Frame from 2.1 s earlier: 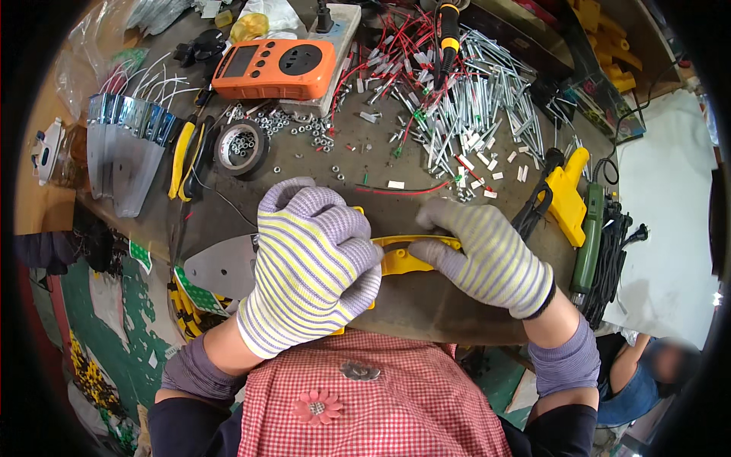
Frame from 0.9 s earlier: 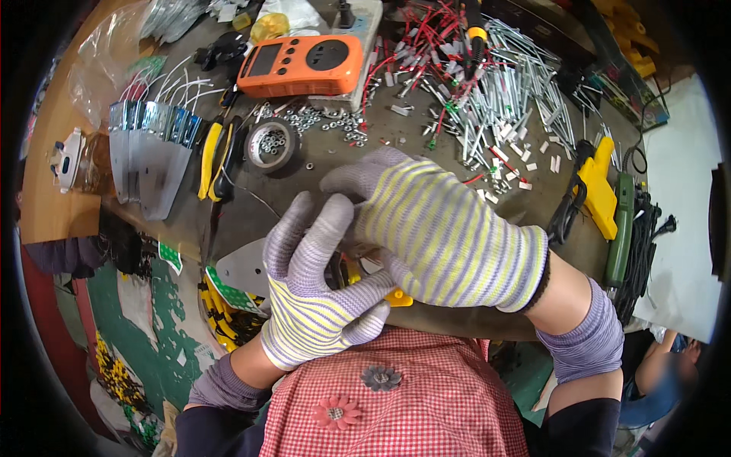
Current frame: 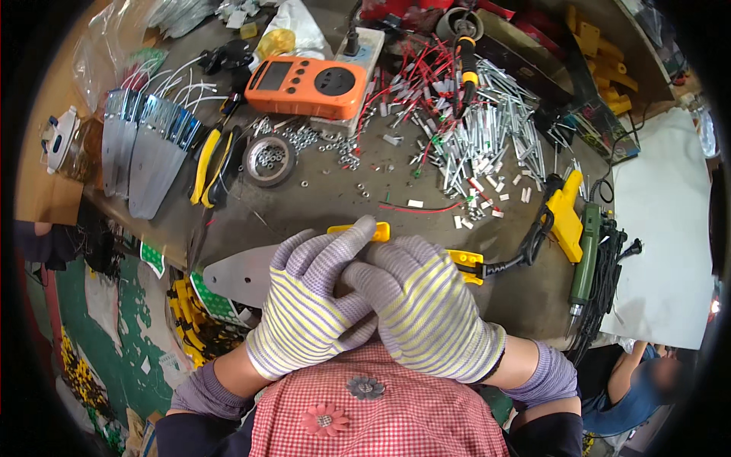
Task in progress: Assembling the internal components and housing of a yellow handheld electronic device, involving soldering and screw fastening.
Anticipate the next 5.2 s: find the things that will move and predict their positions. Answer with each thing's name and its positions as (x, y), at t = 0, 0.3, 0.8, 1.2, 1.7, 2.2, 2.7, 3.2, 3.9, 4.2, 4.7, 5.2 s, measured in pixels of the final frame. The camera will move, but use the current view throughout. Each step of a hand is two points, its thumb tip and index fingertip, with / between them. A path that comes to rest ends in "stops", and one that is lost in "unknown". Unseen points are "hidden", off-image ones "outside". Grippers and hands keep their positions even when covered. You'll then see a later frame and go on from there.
yellow tool body with metal heating plate: (356, 242) (363, 261) (366, 263) (372, 265) (373, 267) (230, 281) (244, 275) (234, 270) (280, 268) (234, 264) (302, 271) (302, 271)
yellow plastic housing cover: (564, 215) (564, 215) (561, 221) (638, 243) (557, 294) (374, 282) (386, 278) (369, 275) (428, 266) (390, 263) (362, 265) (362, 265)
long silver bolt: hidden hidden hidden hidden hidden hidden hidden hidden hidden hidden (428, 279) (398, 293)
left hand: (370, 320)/(369, 294) (359, 316)/(363, 290) (367, 314)/(379, 283) (372, 319)/(384, 285) (376, 320)/(383, 279) (363, 344)/(356, 273) (363, 333)/(387, 259) (363, 340)/(381, 251) (431, 316)/(450, 229) (396, 260)/(415, 208) (438, 166)/(430, 160) (385, 213)/(390, 204)
right hand: (362, 308)/(361, 272) (451, 286)/(438, 251) (575, 195)/(567, 183) (607, 221)/(621, 200) (483, 297)/(501, 222) (405, 269)/(411, 236) (432, 265)/(430, 223) (393, 220)/(415, 218) (449, 169)/(448, 160) (464, 173)/(463, 166) (450, 289)/(451, 273) (426, 308)/(416, 293)

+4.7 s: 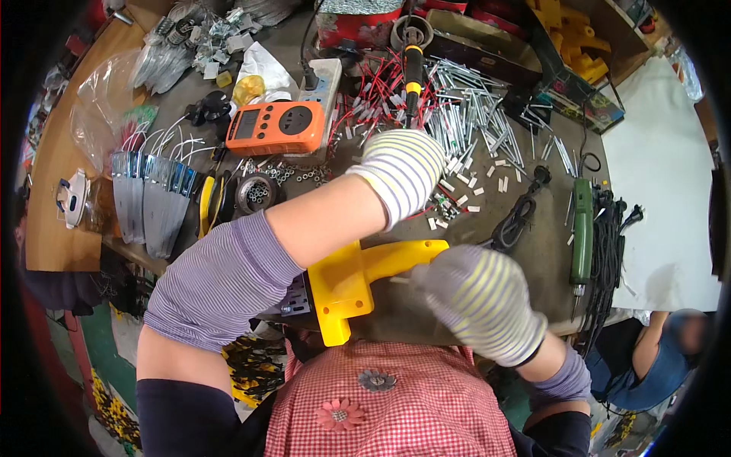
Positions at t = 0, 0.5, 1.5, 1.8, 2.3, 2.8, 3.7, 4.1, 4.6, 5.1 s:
long silver bolt: (401, 280) (379, 295) stops
long silver bolt: hidden (375, 220) (367, 233) stops
left hand: (414, 174)/(406, 169) (361, 226)/(365, 217) (362, 220)/(363, 212) (362, 176)/(368, 164) (334, 200)/(339, 178) (313, 254)/(323, 244) (388, 149)/(386, 146) (384, 148)/(381, 145) (391, 157)/(398, 145) (326, 297)/(333, 279)
right hand: (427, 286)/(425, 272) (409, 306)/(400, 294) (410, 207)/(408, 199) (413, 201)/(404, 187) (370, 234)/(362, 214) (421, 201)/(410, 180) (408, 220)/(401, 208) (385, 317)/(371, 303) (429, 205)/(416, 193) (439, 202)/(421, 187)

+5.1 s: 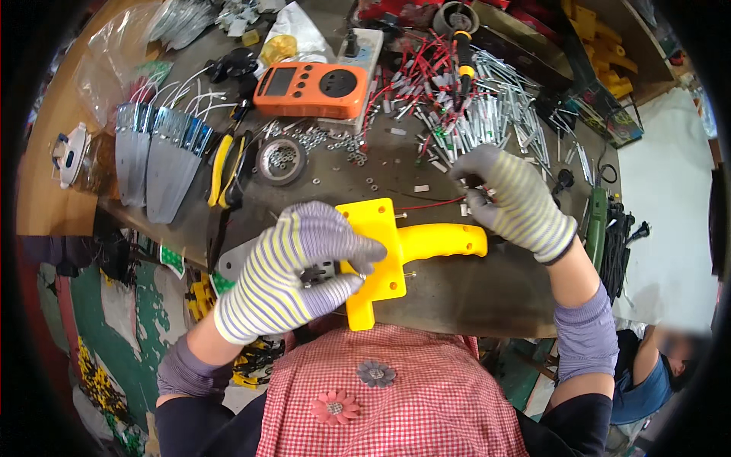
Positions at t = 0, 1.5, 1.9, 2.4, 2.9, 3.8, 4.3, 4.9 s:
yellow tool body with metal heating plate: (320, 272) (320, 272) (322, 239) (320, 250) (321, 250) (320, 250) (321, 249) (344, 287)
yellow plastic housing cover: (383, 246) (383, 246) (374, 307) (360, 232) (360, 232) (360, 232) (361, 230) (404, 263)
green electric screwdriver: (595, 231) (596, 226) (590, 224) (619, 299) (610, 310) (612, 295) (602, 290) (573, 398)
left hand: (354, 276)/(367, 258) (459, 234)/(473, 220) (443, 262)/(465, 227) (453, 266)/(456, 231) (451, 268)/(454, 236) (451, 266)/(447, 237) (445, 268)/(439, 241) (403, 256)/(377, 209)
right hand: (472, 189)/(458, 172) (592, 234)/(612, 213) (588, 248)/(608, 225) (613, 340)/(609, 204) (571, 340)/(568, 258) (586, 332)/(585, 213) (563, 332)/(567, 202) (541, 453)/(543, 399)

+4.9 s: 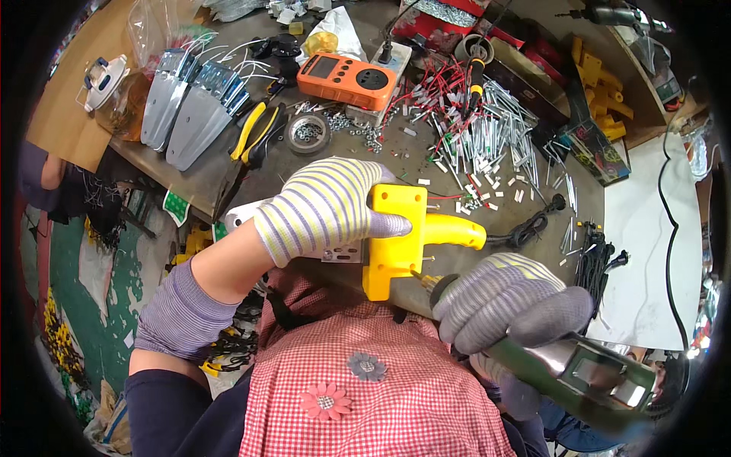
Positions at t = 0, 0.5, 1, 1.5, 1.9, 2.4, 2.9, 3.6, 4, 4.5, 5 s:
yellow tool body with metal heating plate: (345, 251) (354, 255) (260, 231) (262, 238) (265, 265) (278, 273) (272, 269) (279, 265) (288, 228) (372, 252) (376, 254)
yellow plastic housing cover: (402, 238) (403, 239) (404, 240) (403, 252) (403, 288) (406, 300) (410, 284) (416, 290) (417, 267) (418, 265) (420, 262)
green electric screwdriver: (560, 366) (544, 333) (524, 363) (533, 351) (536, 370) (536, 378) (575, 359) (537, 377) (568, 282) (548, 276) (531, 266)
left hand: (402, 232)/(382, 193) (408, 229)/(388, 189) (411, 235)/(394, 197) (411, 246)/(396, 202) (407, 278)/(416, 231) (408, 293)/(428, 244) (406, 286)/(417, 237) (412, 292)/(424, 246) (410, 265)/(420, 217) (407, 260)/(406, 212) (407, 257)/(407, 210)
right hand: (543, 394)/(538, 332) (475, 347)/(509, 296) (486, 379)/(464, 336) (553, 400)/(519, 307) (500, 372)/(508, 310) (478, 410)/(459, 336) (569, 342)/(550, 319) (496, 393)/(501, 321) (653, 314)/(648, 264) (599, 278)/(587, 258) (589, 264)/(573, 242)

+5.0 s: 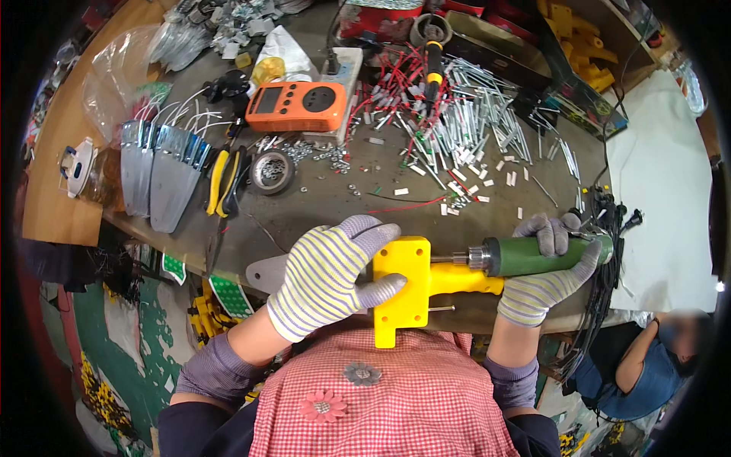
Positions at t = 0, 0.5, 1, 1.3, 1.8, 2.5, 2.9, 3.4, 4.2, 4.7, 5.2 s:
yellow tool body with metal heating plate: (363, 280) (356, 294) (356, 294) (356, 294) (356, 294) (356, 294) (356, 294) (356, 294) (353, 291) (351, 290) (347, 275)
green electric screwdriver: (535, 256) (529, 257) (528, 255) (527, 256) (531, 253) (530, 253) (529, 252) (527, 251) (553, 282) (534, 307) (524, 307)
left hand: (395, 278)/(386, 228) (293, 191)/(287, 189) (344, 259)/(343, 254) (355, 269)/(346, 256) (358, 269)/(351, 253) (356, 267)/(355, 253) (358, 270)/(354, 251) (359, 270)/(359, 252) (350, 263)/(354, 252) (349, 263)/(352, 251) (335, 190)/(337, 177)
right hand: (598, 243)/(577, 222) (595, 244)/(577, 221) (596, 239)/(577, 218) (597, 240)/(575, 226) (595, 233)/(574, 217) (594, 231)/(573, 222) (595, 231)/(574, 220) (596, 232)/(574, 220) (622, 275)/(603, 257) (600, 299)/(582, 283) (592, 296)/(572, 277)

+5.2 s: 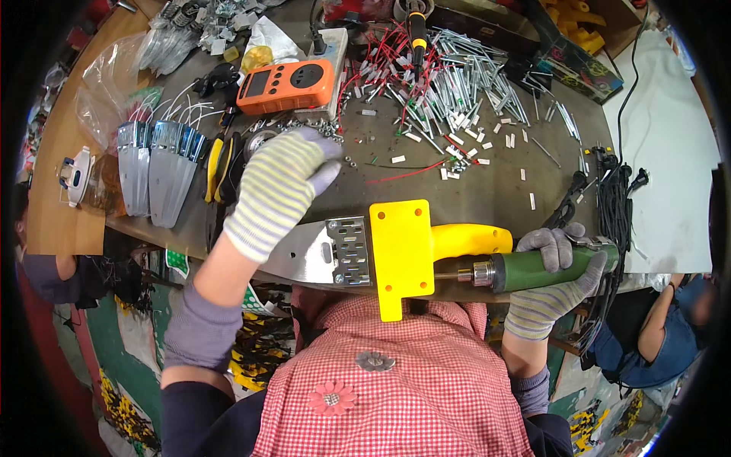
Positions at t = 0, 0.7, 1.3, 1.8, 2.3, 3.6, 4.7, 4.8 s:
yellow tool body with metal heating plate: (348, 251) (348, 251) (348, 251) (348, 251) (349, 243) (337, 248) (282, 235) (281, 230)
yellow plastic housing cover: (407, 248) (407, 248) (407, 248) (407, 248) (404, 248) (392, 223) (327, 196) (323, 191)
bundled black power cord with plug: (565, 208) (565, 208) (565, 208) (565, 208) (565, 208) (548, 181) (436, 60) (423, 66)
left hand: (330, 165)/(331, 151) (350, 288)/(348, 283) (360, 291)/(353, 279) (360, 292)/(356, 275) (357, 290)/(360, 279) (339, 259)/(345, 194) (260, 241)/(250, 216) (258, 231)/(251, 210)
right hand: (606, 253)/(583, 233) (605, 252)/(582, 230) (603, 250)/(577, 238) (602, 250)/(578, 237) (603, 257)/(579, 243) (564, 175)/(571, 151) (307, 48)/(309, 36) (305, 53)/(312, 47)

